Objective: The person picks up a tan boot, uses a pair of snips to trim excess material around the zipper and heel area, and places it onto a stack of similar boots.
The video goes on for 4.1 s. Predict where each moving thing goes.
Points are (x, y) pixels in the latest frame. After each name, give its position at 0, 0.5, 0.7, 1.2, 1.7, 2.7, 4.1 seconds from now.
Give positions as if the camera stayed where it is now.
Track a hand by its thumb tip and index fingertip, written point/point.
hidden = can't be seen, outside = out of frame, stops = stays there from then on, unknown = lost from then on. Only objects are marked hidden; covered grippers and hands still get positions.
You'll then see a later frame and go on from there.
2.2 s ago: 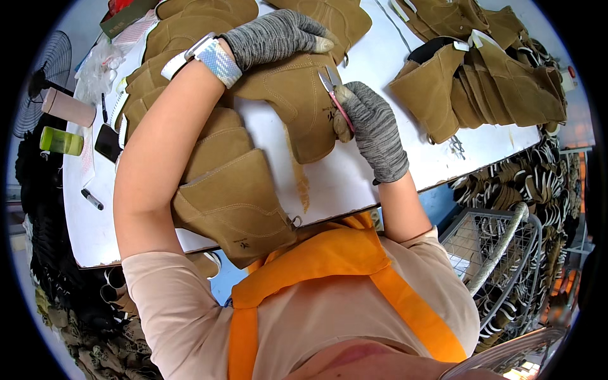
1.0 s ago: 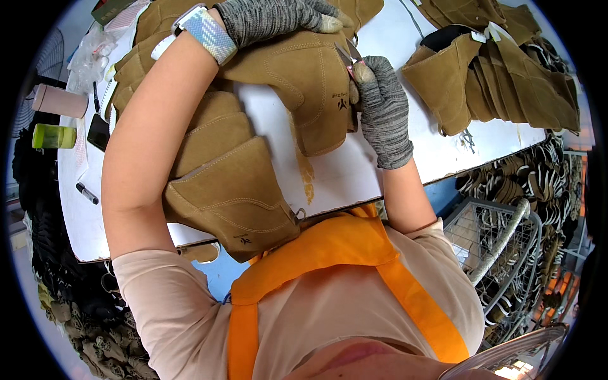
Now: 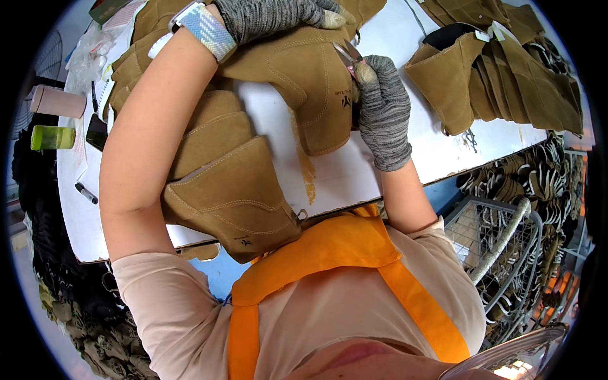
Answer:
pink thread snips: (353, 63) (356, 85) (384, 57) (349, 65) (343, 59) (346, 152) (376, 99)
tan boot upper: (309, 78) (307, 83) (310, 82) (310, 82) (309, 84) (305, 80) outside
left hand: (344, 22)/(351, 25) (344, 36)/(353, 33) (343, 32)/(352, 30) (346, 32)/(355, 30) (347, 30)/(355, 32) (316, 22)/(333, 21) unknown
right hand: (359, 69)/(352, 70) (349, 85)/(350, 70) (384, 67)/(378, 52) (348, 74)/(343, 45) (348, 71)/(341, 48) (338, 159)/(325, 117) (369, 97)/(382, 73)

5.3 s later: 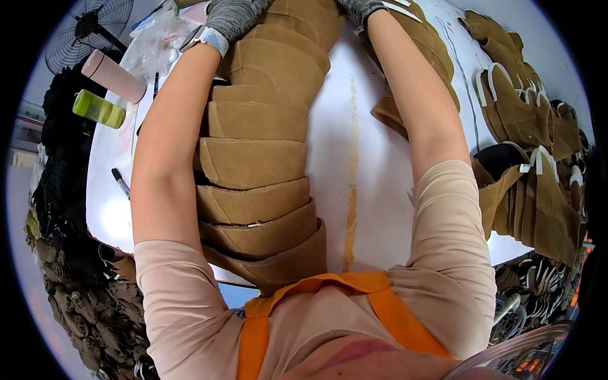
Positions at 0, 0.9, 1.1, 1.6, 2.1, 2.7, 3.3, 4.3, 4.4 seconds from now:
nested stack of tan boot uppers: (261, 123) (268, 130) (269, 127) (270, 134) (267, 139) (264, 143) (263, 122) (228, 134) (226, 136)
left hand: outside (293, 7)/(281, 8) (296, 6)/(279, 14) (289, 7)/outside (282, 6)/outside (285, 3)/(276, 0) (284, 9)/outside (253, 263)/(243, 254) (241, 255)/(225, 245)
right hand: outside (314, 31)/(335, 10) (311, 32)/(340, 9) (305, 73)/(332, 55) (297, 118)/(331, 90) (293, 196)/(318, 121) (309, 7)/outside (320, 16)/(315, 25) (333, 22)/(320, 24)

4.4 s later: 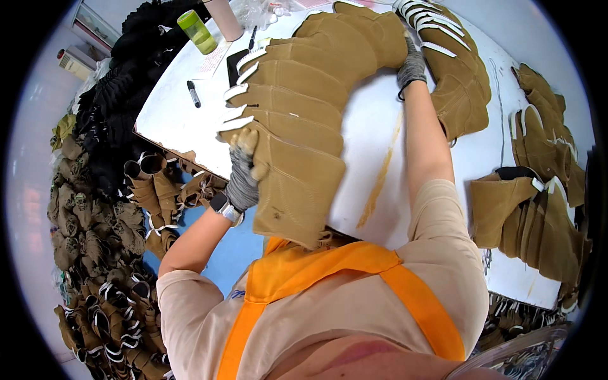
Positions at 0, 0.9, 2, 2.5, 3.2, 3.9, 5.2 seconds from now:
nested stack of tan boot uppers: (302, 84) (318, 98) (345, 102) (344, 97) (338, 81) (334, 80) (317, 71)
left hand: (276, 174)/(270, 154) outside (329, 13)/(328, 4) outside (347, 6)/(346, 2) (354, 4)/(349, 7) (499, 201)/(502, 171)
right hand: (407, 34)/(397, 34) (388, 156)/(358, 143) (403, 157)/(388, 140) (341, 228)/(343, 194) (320, 99)/(324, 88) (282, 142)/(299, 118) (436, 201)/(440, 196)

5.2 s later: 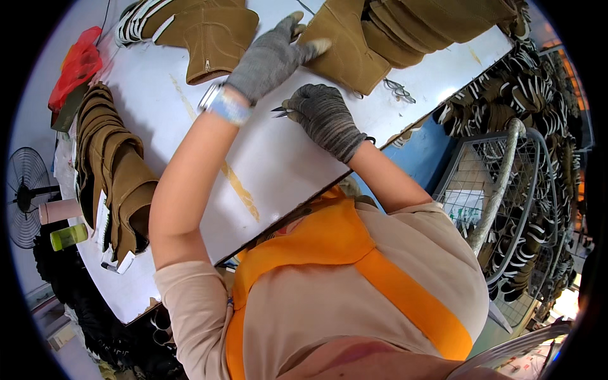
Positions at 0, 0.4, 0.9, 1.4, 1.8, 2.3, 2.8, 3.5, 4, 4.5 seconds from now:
pink thread snips: (288, 111) (321, 105) (334, 105) stops
tan boot upper: (344, 46) (311, 40) (197, 90) (220, 117) (226, 121) (225, 117) (219, 128) (210, 134) (228, 145) (233, 135)
left hand: (326, 49)/(304, 24) (291, 28)/(294, 22) (215, 112)/(220, 85) (181, 169)/(217, 136) (228, 208)/(236, 187) (220, 168)/(242, 151) (222, 176)/(247, 152) (247, 182)/(259, 168) (214, 98)/(198, 97) (208, 82)/(204, 89)
right hand: (293, 115)/(292, 107) (320, 113)/(324, 90) (247, 61)/(246, 41) (245, 158)/(226, 151) (258, 171)/(247, 144) (250, 173)/(244, 149) (253, 168)/(244, 152) (221, 121)/(226, 118) (237, 136)/(236, 127) (275, 171)/(271, 158)

